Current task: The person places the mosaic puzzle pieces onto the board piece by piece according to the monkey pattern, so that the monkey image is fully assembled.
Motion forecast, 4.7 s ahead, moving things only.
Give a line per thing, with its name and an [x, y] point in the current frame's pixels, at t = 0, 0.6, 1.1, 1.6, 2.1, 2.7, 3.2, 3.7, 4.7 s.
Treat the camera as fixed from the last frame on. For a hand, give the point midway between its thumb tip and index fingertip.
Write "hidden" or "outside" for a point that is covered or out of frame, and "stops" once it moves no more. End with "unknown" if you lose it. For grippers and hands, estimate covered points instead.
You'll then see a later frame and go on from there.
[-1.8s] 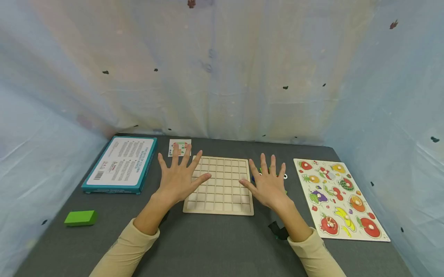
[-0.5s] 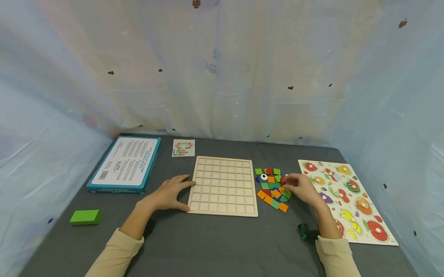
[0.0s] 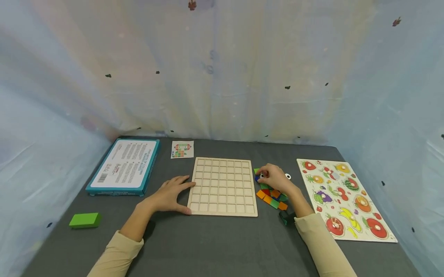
blue semicircle tile: [257, 178] [257, 177] [251, 170] [246, 176] stops
right hand: [255, 179] [255, 180] [248, 169] [244, 174] [245, 176] [245, 180] [243, 176] [246, 181] [276, 180]

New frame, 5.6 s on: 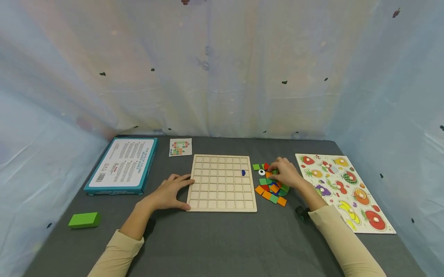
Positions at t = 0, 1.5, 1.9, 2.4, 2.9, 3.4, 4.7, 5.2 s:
orange square tile: [268, 175] [237, 172] stops
red quarter-circle tile: [266, 166] [266, 166] [266, 166] [266, 166] [266, 166] [268, 165] [237, 165] [237, 166]
right hand: [267, 176] [234, 172] [234, 172] [235, 180] [262, 167] [263, 168] [235, 163] [233, 164]

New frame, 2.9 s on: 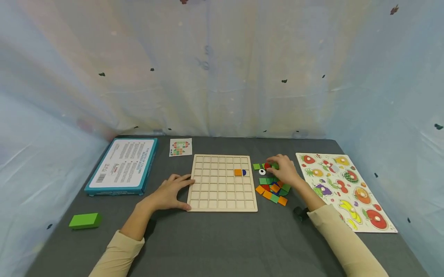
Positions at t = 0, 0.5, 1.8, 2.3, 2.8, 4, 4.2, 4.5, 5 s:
red quarter-circle tile: [267, 165] [268, 165] [237, 165] stops
red quarter-circle tile: [283, 175] [283, 175] [283, 175] [283, 175] [283, 175] [285, 174] [281, 167] [263, 168] [239, 179]
right hand: [263, 167] [263, 167] [235, 163] [233, 164] [235, 163] [281, 174] [277, 168] [261, 168] [237, 178]

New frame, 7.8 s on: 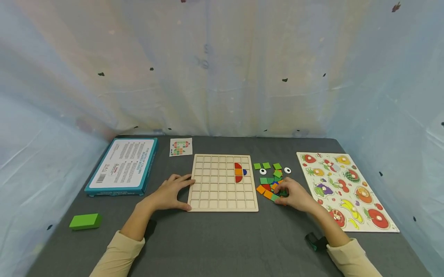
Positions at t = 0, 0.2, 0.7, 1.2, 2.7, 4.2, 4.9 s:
green square tile: [275, 198] [276, 197] [276, 198] [244, 180] [231, 179] stops
round white eye tile: [287, 170] [287, 170] [287, 170] [287, 170] [287, 170] [280, 165] [229, 171]
right hand: [273, 199] [273, 199] [272, 197] [241, 178] [233, 174] [276, 166] [227, 170]

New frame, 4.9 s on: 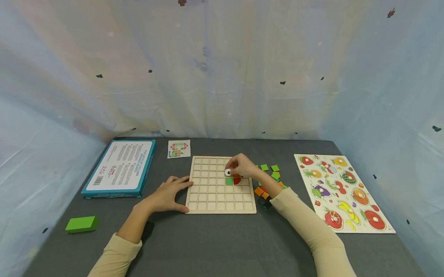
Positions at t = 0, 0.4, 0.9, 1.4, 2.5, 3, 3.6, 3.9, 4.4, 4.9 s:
lime green square tile: [275, 168] [275, 168] [275, 168] [275, 168] [275, 168] hidden hidden hidden hidden [262, 166]
right hand: [225, 172] [224, 173] [223, 175] [237, 164] [273, 174] [256, 182] [257, 183] [267, 169] [270, 170] [258, 164]

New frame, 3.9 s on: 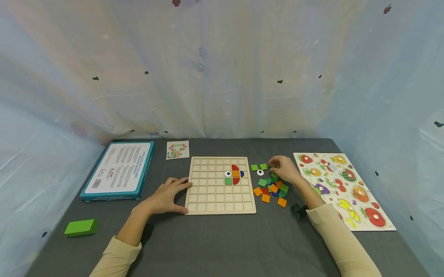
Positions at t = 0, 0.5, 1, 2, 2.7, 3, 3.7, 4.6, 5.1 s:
lime green square tile: hidden hidden [261, 166] [227, 167] stops
lime green square tile: [264, 166] [264, 166] [264, 166] [264, 166] [264, 166] [264, 167] [233, 161] [220, 167] [220, 168]
right hand: [266, 169] [269, 170] [257, 163] [224, 166] [260, 167] [261, 168] [230, 159] [217, 167] [226, 161]

